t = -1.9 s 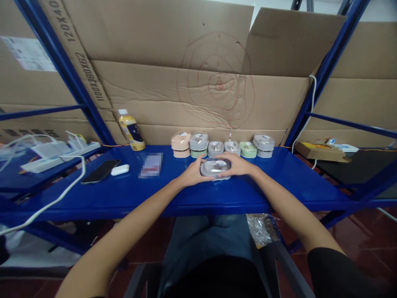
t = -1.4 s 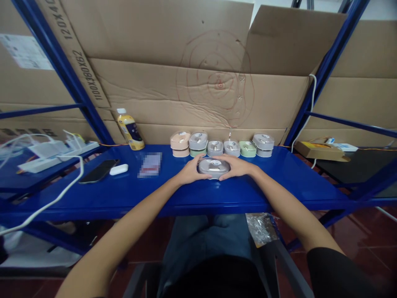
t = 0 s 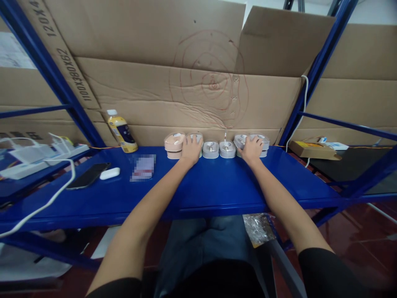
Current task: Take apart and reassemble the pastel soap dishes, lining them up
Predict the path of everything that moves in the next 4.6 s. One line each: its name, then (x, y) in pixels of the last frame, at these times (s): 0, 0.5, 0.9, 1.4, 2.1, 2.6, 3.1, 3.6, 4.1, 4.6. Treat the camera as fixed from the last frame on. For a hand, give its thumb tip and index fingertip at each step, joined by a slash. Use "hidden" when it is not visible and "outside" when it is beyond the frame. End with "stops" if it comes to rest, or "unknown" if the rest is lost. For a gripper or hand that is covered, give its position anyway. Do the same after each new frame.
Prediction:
gray soap dish: (195, 140) (220, 156) (216, 173) (214, 170) (198, 150) (215, 169) (213, 168) (211, 162) (225, 137) (226, 141)
clear soap dish lid: (207, 145) (221, 152) (216, 169) (229, 150) (240, 149) (223, 154) (213, 164) (211, 158) (225, 134) (226, 135)
cream soap dish base: hidden hidden (224, 180) (216, 176) (216, 176) (216, 176) (218, 177) (213, 173) hidden hidden
left hand: (204, 150)/(204, 139) (212, 167)/(218, 154) (212, 186)/(219, 167) (211, 180)/(213, 167) (196, 158)/(195, 155) (214, 177)/(212, 158) (215, 179)/(208, 156) (209, 171)/(202, 150) (193, 154)/(190, 141) (187, 146)/(178, 136)
right hand: (239, 147)/(246, 141) (227, 147)/(229, 141) (217, 181)/(209, 161) (224, 154)/(225, 146) (232, 142)/(233, 145) (219, 165)/(218, 151) (211, 177)/(209, 158) (220, 170)/(215, 152) (222, 143)/(232, 135) (218, 142)/(230, 137)

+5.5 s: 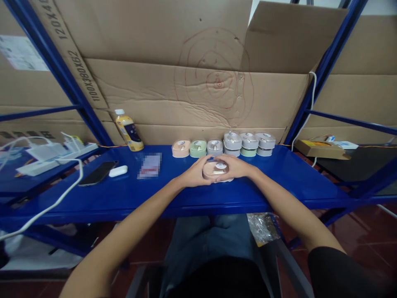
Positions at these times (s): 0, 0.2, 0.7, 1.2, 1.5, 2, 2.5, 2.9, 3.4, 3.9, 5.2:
peach soap dish: (216, 170) (216, 169) (211, 153) (216, 168) (217, 169) (212, 161) (216, 138) stops
green soap dish: (198, 149) (198, 149) (198, 149) (198, 149) (198, 149) (198, 149) (198, 149) (197, 150) (203, 161) (219, 168) (215, 165)
clear soap dish lid: (216, 166) (218, 160) (235, 146) (232, 151) (218, 165) (213, 157) (215, 144) (216, 136) (216, 136) hidden hidden
left hand: (215, 181)/(216, 156) (214, 181)/(212, 154) (204, 158)/(207, 159) (213, 174)/(213, 161) (216, 180)/(210, 153) (211, 170)/(206, 151) (223, 141)/(209, 135) (208, 139)/(203, 133) (206, 172)/(202, 162) (215, 181)/(214, 156) (216, 176)/(208, 151)
right hand: (217, 182)/(211, 160) (219, 172)/(215, 156) (231, 147)/(231, 144) (227, 160)/(224, 148) (218, 178)/(212, 158) (223, 157)/(220, 146) (249, 131)/(240, 137) (249, 131)/(239, 137) (226, 149)/(226, 148) (218, 174)/(215, 155) (217, 176)/(209, 156)

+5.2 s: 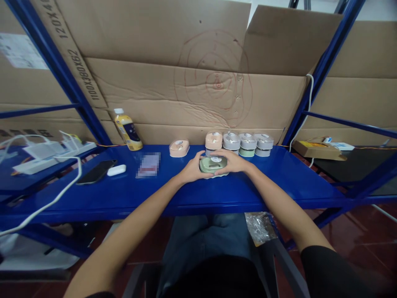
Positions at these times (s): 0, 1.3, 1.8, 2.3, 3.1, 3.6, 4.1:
green soap dish: (213, 165) (198, 149) stops
peach soap dish: (179, 148) (175, 148) (179, 160) (218, 167) (200, 144) (218, 166) (218, 169)
clear soap dish lid: (179, 145) hidden (180, 157) (218, 162) (243, 140) (221, 159) (219, 165)
left hand: (214, 176)/(206, 151) (197, 156)/(194, 146) (196, 176)/(191, 162) (218, 179)/(215, 155) (198, 154)/(198, 151) (218, 175)/(212, 153) (218, 182)/(215, 155)
right hand: (215, 176)/(208, 155) (216, 161)/(217, 154) (213, 165)/(213, 156) (217, 176)/(212, 154) (237, 138)/(237, 132) (220, 172)/(213, 153) (218, 180)/(208, 160)

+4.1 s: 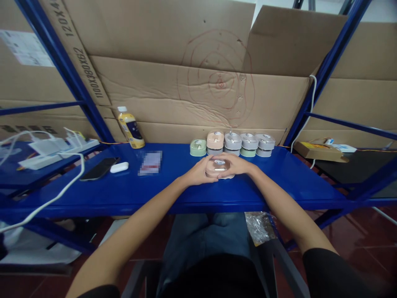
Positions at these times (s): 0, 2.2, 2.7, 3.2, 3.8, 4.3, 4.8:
peach soap dish: (219, 168) (180, 139) stops
gray soap dish: (265, 142) (248, 141) (249, 141) (251, 127) (216, 168) (215, 167) (203, 155)
clear soap dish lid: (220, 164) (180, 135) (179, 135) hidden hidden hidden hidden
clear soap dish lid: hidden (248, 138) (249, 137) (253, 124) (216, 165) (231, 152) (238, 163)
left hand: (219, 181)/(217, 155) (175, 138)/(171, 135) (178, 137)/(166, 135) (197, 140)/(193, 133) (214, 180)/(212, 157) (217, 178)/(214, 158) (203, 159)/(201, 159)
right hand: (218, 179)/(209, 159) (247, 146)/(255, 139) (244, 147)/(254, 135) (254, 135)/(259, 126) (228, 181)/(217, 158) (226, 162)/(226, 148) (241, 174)/(236, 155)

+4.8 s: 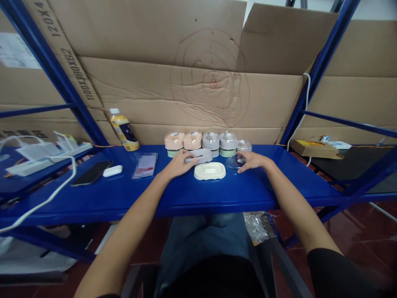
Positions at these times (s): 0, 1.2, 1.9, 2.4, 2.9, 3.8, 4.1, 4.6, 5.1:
gray soap dish: (199, 156) (211, 167) (213, 170) (263, 169) (261, 161) (257, 147) stops
gray soap dish: (244, 146) (244, 146) (244, 146) (244, 146) (244, 146) (247, 158) (232, 166) (215, 169) (200, 144)
clear soap dish lid: (235, 162) (236, 155) (214, 166) (264, 165) hidden hidden (258, 144) hidden hidden
cream soap dish base: (210, 171) (210, 171) (219, 180) hidden hidden hidden hidden hidden hidden
clear soap dish lid: hidden hidden hidden (244, 144) (244, 144) (249, 154) (236, 162) (229, 151) (236, 148)
left hand: (199, 160)/(197, 160) (213, 175)/(210, 164) (215, 182)/(208, 152) (215, 178)/(211, 159) (215, 178)/(213, 165) (218, 172)/(214, 168) (220, 177)/(216, 157) (215, 177)/(217, 169) (196, 153)/(198, 151)
right hand: (238, 174)/(233, 155) (232, 165)/(233, 151) (212, 179)/(209, 159) (261, 171)/(263, 158) unknown

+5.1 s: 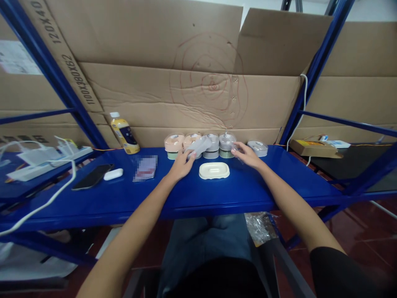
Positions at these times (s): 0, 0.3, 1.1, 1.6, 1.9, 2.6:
gray soap dish: (200, 147) (214, 165) (218, 170) (218, 171) (217, 171) (222, 172)
clear soap dish lid: (236, 150) (231, 151) (219, 165) (219, 166) (218, 167) (223, 169)
cream soap dish base: (214, 171) (214, 171) (214, 171) (214, 171) (222, 183) hidden
left hand: (196, 155)/(198, 153) (211, 170)/(212, 165) (218, 181)/(214, 157) stops
right hand: (231, 152)/(230, 144) (228, 160)/(226, 144) (220, 180)/(211, 160) (219, 182)/(211, 161) (218, 181)/(210, 161) (230, 188)/(220, 163)

